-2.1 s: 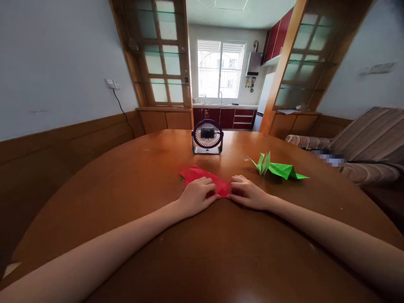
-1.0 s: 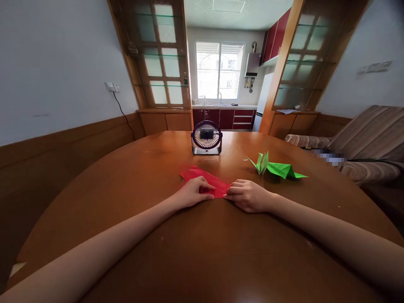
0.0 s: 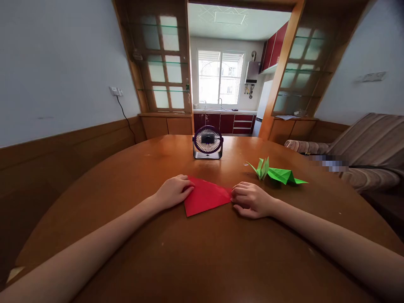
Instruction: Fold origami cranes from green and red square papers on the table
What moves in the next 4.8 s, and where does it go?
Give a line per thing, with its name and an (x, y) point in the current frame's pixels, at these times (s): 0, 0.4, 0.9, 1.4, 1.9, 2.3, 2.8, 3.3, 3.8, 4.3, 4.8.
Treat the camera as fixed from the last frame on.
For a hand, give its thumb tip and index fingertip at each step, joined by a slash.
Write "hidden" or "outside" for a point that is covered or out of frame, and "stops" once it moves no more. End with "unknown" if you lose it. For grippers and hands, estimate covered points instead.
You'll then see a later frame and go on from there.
red origami paper: (204, 194) (205, 197) (209, 199) (210, 197) (211, 188) (211, 185) stops
left hand: (194, 188)/(195, 190) (199, 201)/(206, 196) (207, 202)/(207, 196) (207, 202)/(210, 195) (199, 197)/(207, 192) (200, 199)/(211, 194) (197, 215)/(204, 202) (201, 200)/(199, 202) (202, 202)/(200, 193) (195, 204)/(203, 190) (204, 203)/(204, 193)
right hand: (235, 207)/(235, 207) (230, 201)/(237, 203) (224, 198)/(222, 198) (215, 207)/(217, 196) (222, 188)/(217, 181) (220, 200)/(212, 200) (219, 202)/(212, 203) (219, 202)/(212, 203) (218, 209)/(203, 205) (218, 208)/(205, 203) (222, 206)/(208, 205)

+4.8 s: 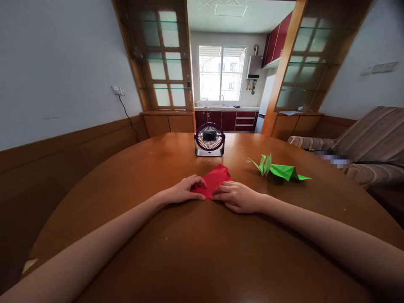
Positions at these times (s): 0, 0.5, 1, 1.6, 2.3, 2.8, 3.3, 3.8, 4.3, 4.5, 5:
red origami paper: (211, 182) (211, 183) (215, 183) (213, 185) (213, 190) (225, 198) (224, 210) (209, 201) (212, 186) (212, 185) (216, 185)
left hand: (206, 198)/(206, 189) (201, 200)/(204, 190) (202, 200)/(206, 198) (197, 188)/(194, 190) (204, 191)/(202, 182) (213, 201)/(218, 189) (210, 198)/(221, 201) (202, 189)/(209, 188) (201, 189)/(196, 191) (210, 202)/(198, 188) (208, 198)/(205, 185)
right hand: (224, 202)/(210, 201) (227, 198)/(217, 200) (231, 184)/(224, 180) (229, 188)/(225, 189) (227, 187)/(224, 189) (227, 186)/(220, 185) (225, 188)/(216, 186) (231, 187)/(223, 187) (235, 185)/(228, 185) (234, 186)/(228, 185) (236, 194)/(232, 191)

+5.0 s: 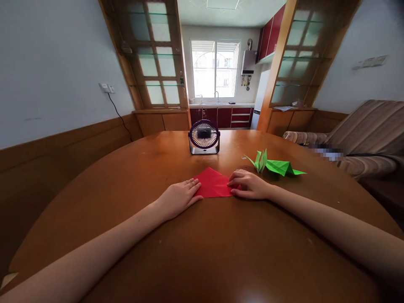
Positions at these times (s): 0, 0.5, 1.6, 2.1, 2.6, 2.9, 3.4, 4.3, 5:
left hand: (203, 198)/(200, 184) (205, 200)/(205, 190) (193, 190)/(198, 189) (195, 189)/(192, 187) (193, 188)/(188, 182) (188, 189)/(185, 182) (203, 199)/(214, 187) unknown
right hand: (232, 193)/(228, 189) (234, 197)/(226, 189) (235, 186)/(233, 186) (232, 181)/(232, 181) (232, 182)/(232, 172) (233, 182)/(228, 173) (231, 187)/(217, 189) (240, 184)/(239, 189) (237, 186)/(236, 189)

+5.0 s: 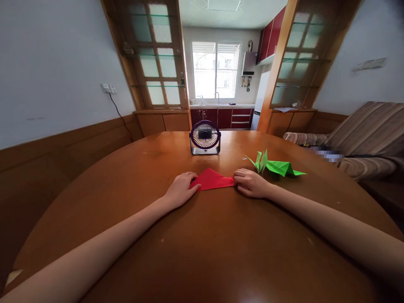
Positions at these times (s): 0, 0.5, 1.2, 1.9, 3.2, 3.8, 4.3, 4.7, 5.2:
red origami paper: (210, 180) (215, 177) (210, 190) (208, 191) (210, 191) (207, 192) (209, 191) (211, 190) (216, 189)
left hand: (200, 184)/(199, 179) (199, 181)/(201, 178) (194, 184)/(201, 187) (215, 211)/(225, 196) (229, 215)/(233, 198) (239, 214)/(237, 193) (229, 216)/(229, 199) (221, 209)/(226, 202) (204, 201)/(219, 203)
right hand: (238, 186)/(237, 188) (232, 184)/(227, 172) (234, 192)/(226, 191) (234, 196)/(228, 195) (235, 190)/(239, 191) (237, 184)/(237, 186) (238, 191)/(238, 190) (240, 189)/(238, 190) (236, 181)/(233, 182)

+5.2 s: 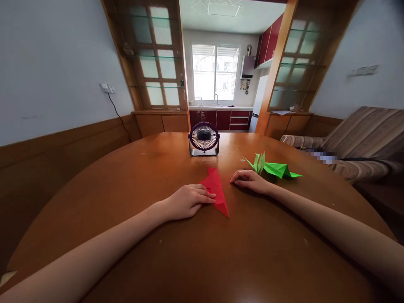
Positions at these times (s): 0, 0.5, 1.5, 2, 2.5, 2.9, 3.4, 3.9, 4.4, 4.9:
red origami paper: (215, 190) (216, 197) (214, 200) (215, 199) (216, 200) (217, 200) (217, 198) (216, 196) (213, 189) (210, 181)
left hand: (202, 202)/(217, 205) (208, 201)/(214, 203) (211, 205)/(223, 198) (217, 201)/(221, 198) (221, 203)/(232, 192) (221, 203)/(232, 193) (223, 205)/(227, 195) (220, 205)/(219, 195) (209, 189)/(212, 188) (206, 176)/(211, 172)
right hand: (234, 183)/(231, 183) (231, 179)/(229, 178) (234, 192)/(232, 192) (238, 198)/(230, 197) (242, 198)/(232, 198) (243, 193)/(245, 198) (243, 188)/(253, 196) (237, 196)/(231, 192) (222, 182)/(222, 181) (214, 181)/(217, 172)

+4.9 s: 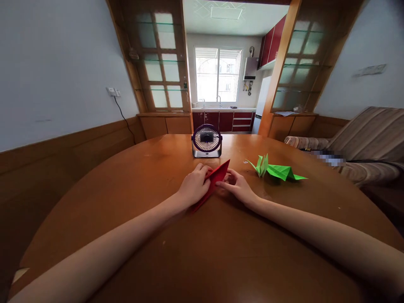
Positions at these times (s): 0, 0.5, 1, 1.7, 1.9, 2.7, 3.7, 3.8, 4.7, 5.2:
red origami paper: (213, 183) (216, 186) (215, 188) (217, 190) (215, 193) (214, 198) (219, 203) (219, 203) (217, 204) (217, 205)
left hand: (209, 178)/(213, 174) (213, 181)/(213, 174) (203, 182)/(207, 174) (209, 172)/(214, 176) (210, 171)/(213, 180) (210, 179)/(211, 179) (221, 194)/(223, 187) (220, 193)/(222, 186) (218, 194)/(218, 182) (218, 201)/(221, 186)
right hand: (217, 184)/(219, 174) (219, 186)/(220, 179) (227, 187)/(223, 177) (228, 189)/(220, 179) (227, 190)/(217, 180) (227, 188)/(218, 187) (225, 190)/(224, 188) (225, 190)/(225, 188) (225, 208)/(221, 210) (227, 211)/(221, 212)

